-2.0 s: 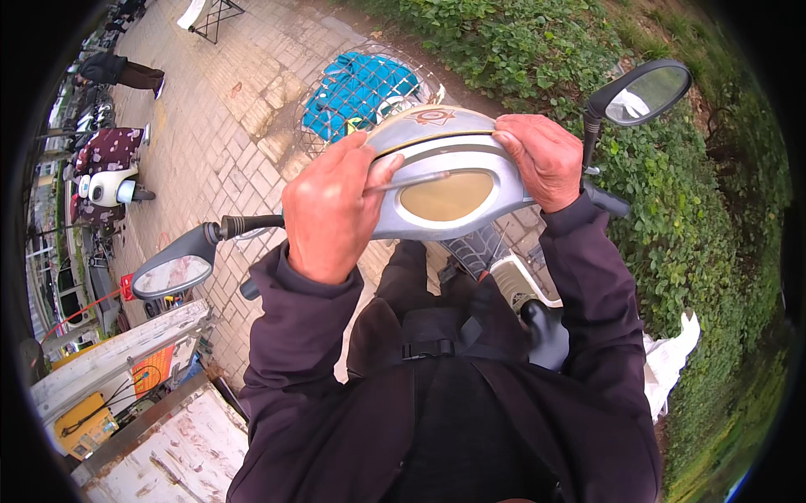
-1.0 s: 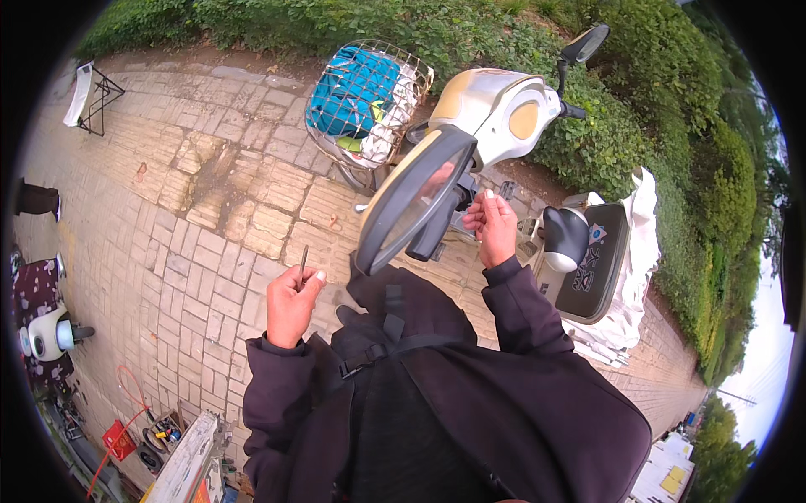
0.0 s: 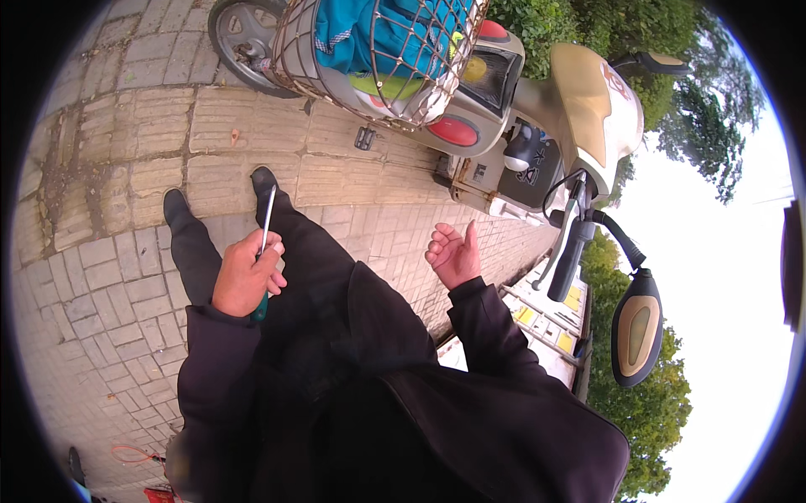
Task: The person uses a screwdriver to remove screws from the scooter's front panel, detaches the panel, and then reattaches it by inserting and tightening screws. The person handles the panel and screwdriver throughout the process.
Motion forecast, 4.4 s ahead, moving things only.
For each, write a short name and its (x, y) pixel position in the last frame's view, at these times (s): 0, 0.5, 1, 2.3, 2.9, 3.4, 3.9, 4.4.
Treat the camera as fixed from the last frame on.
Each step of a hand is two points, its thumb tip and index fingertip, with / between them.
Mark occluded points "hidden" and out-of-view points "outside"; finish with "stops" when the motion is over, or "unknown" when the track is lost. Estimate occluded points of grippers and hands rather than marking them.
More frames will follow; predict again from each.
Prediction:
green-handled screwdriver: (262, 251) (245, 281) (257, 278) (546, 132) (572, 126) (532, 45) (513, 52) (500, 25)
silver and gold scooter handlebar panel: (598, 101) (598, 101) (598, 101) (610, 99) (613, 99) (614, 101) (588, 77) (564, 61)
left hand: (278, 247)/(282, 251) (257, 279)/(261, 279) (272, 277)/(273, 277) (582, 149)/(550, 102) (582, 159)/(564, 97) (578, 58)/(536, 42) (556, 45)/(532, 53) (544, 16)/(522, 31)
right hand: (474, 222)/(440, 229) (378, 241)/(353, 259) (375, 240)/(358, 255) (552, 205)/(529, 195) (560, 193)/(548, 182) (606, 126)/(602, 117) (606, 123)/(601, 119) (610, 129)/(605, 125)

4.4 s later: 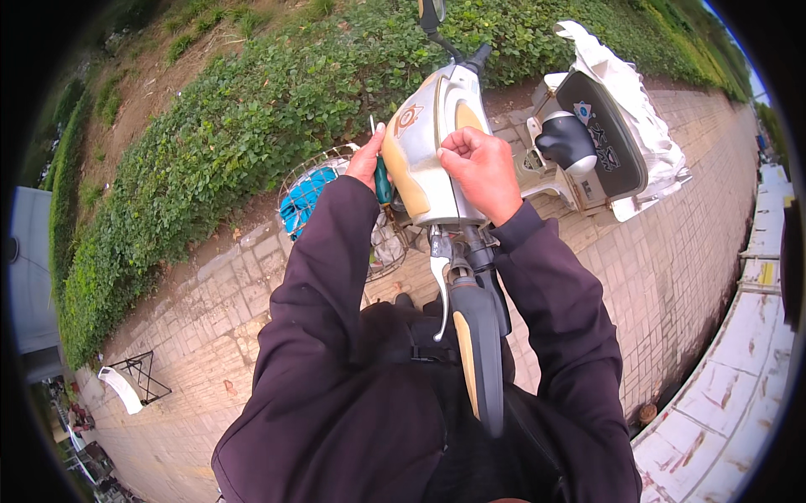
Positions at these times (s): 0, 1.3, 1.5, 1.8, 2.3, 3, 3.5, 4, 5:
green-handled screwdriver: (379, 163) (379, 140) (385, 141) (385, 146) (367, 155) (402, 78) (393, 83) (413, 77) (406, 81)
silver and gold scooter handlebar panel: (411, 136) (439, 144) (438, 140) (443, 148) (452, 176) (438, 166) (437, 172) (438, 180) (439, 183)
left hand: (378, 128)/(401, 135) (401, 126)/(415, 133) (406, 139)/(418, 139) (407, 145)/(417, 145) (389, 153)/(395, 157) (422, 96)/(425, 88) (416, 103)/(418, 93) (424, 102)/(412, 95) (421, 104)/(411, 96)
right hand: (443, 154)/(446, 150) (433, 247)/(432, 236) (460, 236)/(457, 225) (473, 240)/(473, 229) (515, 261)/(505, 245) (506, 245)/(523, 246) (502, 247)/(520, 250) (515, 243)/(523, 250) (512, 253)/(525, 260)

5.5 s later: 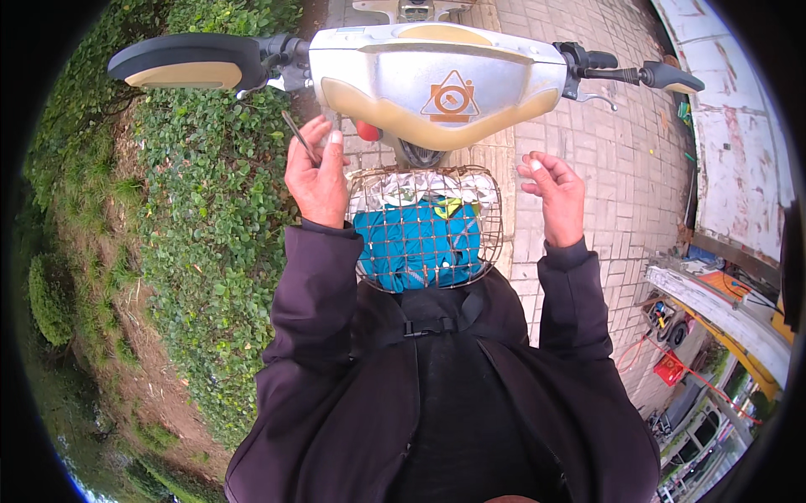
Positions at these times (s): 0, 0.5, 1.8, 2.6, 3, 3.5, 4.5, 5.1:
green-handled screwdriver: (312, 153) hidden (372, 296) (362, 294) (376, 294) (371, 335) (602, 92) (543, 43)
silver and gold scooter handlebar panel: (447, 94) (444, 81) (482, 21) (488, 17) (477, 33) (446, 102) (488, 71) (488, 71)
left hand: (340, 138)/(333, 130) (374, 263)/(346, 255) (399, 282)/(360, 252) (396, 277)/(352, 251) (403, 274)/(350, 250) (371, 313)/(372, 289) (447, 176)/(441, 154) (479, 187)/(438, 184)
right hand: (538, 160)/(535, 151) (484, 62)/(484, 28) (527, 19)/(538, 6) (528, 31)/(540, 8) (503, 41)/(513, 13) (498, 139)/(505, 85) (614, 95)/(606, 97) (553, 38)/(547, 45)

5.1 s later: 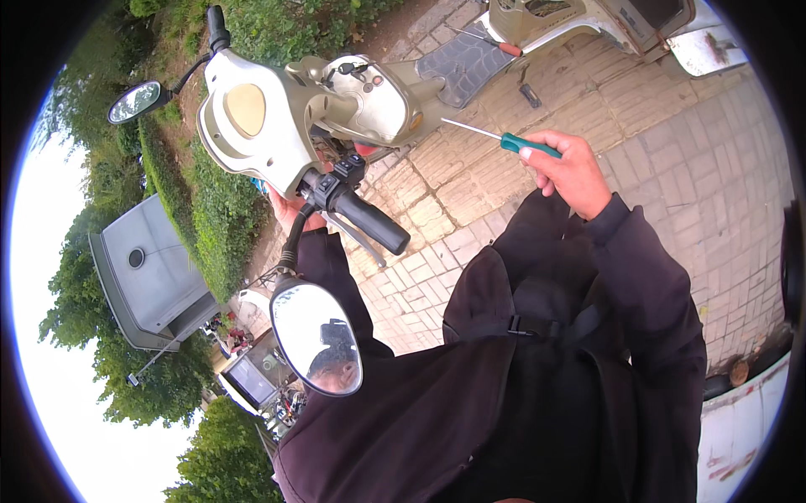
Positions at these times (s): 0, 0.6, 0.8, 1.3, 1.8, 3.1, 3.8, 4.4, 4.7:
green-handled screwdriver: (506, 141) (436, 71) (456, 53) (508, 67) (541, 108) (438, 40) (372, 65) (373, 62) (363, 70)
left hand: (264, 184)/(277, 158) (373, 227)/(373, 213) (433, 219)/(430, 210) (527, 259)/(526, 248) (548, 300)/(549, 293) (347, 119)/(317, 128) (333, 128)/(309, 126) (327, 135)/(308, 139) (327, 131)/(306, 133)
right hand: (525, 150)/(520, 148) (454, 65)/(454, 70) (470, 44)/(474, 53) (517, 55)/(523, 65) (547, 102)/(555, 109) (449, 31)/(445, 34) (394, 55)/(377, 51) (392, 51)/(376, 50) (381, 60)/(366, 58)

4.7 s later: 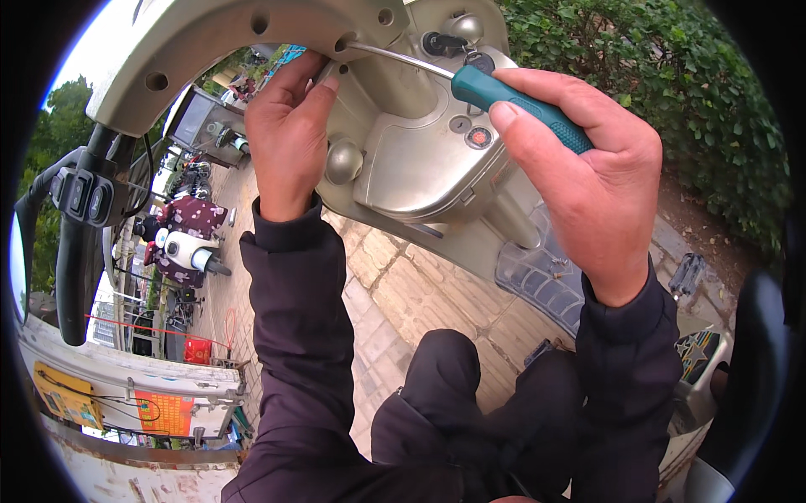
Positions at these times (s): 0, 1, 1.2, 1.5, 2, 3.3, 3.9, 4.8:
green-handled screwdriver: (463, 83) (332, 64) (345, 71) (393, 40) (404, 47) (399, 37) (427, 29) (416, 35)
left hand: (331, 80)/(324, 49) (333, 80)/(337, 45) (333, 77)/(338, 44) (334, 77)/(338, 43) (333, 76)/(338, 45) (318, 72)/(313, 48) (382, 12)/(427, 31) (375, 26)/(419, 27)
right hand: (510, 121)/(505, 85) (403, 77)/(407, 41) (402, 80)/(409, 47) (429, 29)/(454, 43) (444, 37)/(441, 40) (442, 54)/(439, 29) (430, 7)/(458, 27) (426, 46)/(484, 39)

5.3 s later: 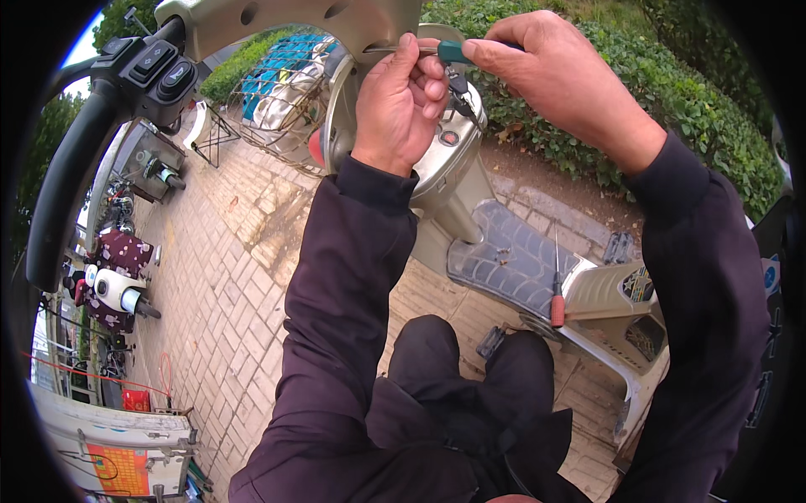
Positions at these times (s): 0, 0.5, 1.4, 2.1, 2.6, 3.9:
green-handled screwdriver: (446, 50) (440, 56) (435, 59) (437, 49) stops
left hand: (400, 39)/(434, 48) (391, 37)/(424, 49) (396, 41)/(427, 47) (388, 37)/(418, 42) (394, 32)/(425, 54) (410, 30)/(444, 54)
right hand: (461, 49)/(482, 64) (464, 45)/(474, 86) (454, 65)/(480, 59) (465, 41)/(467, 63) (454, 59)/(480, 71) (492, 65)/(503, 56)

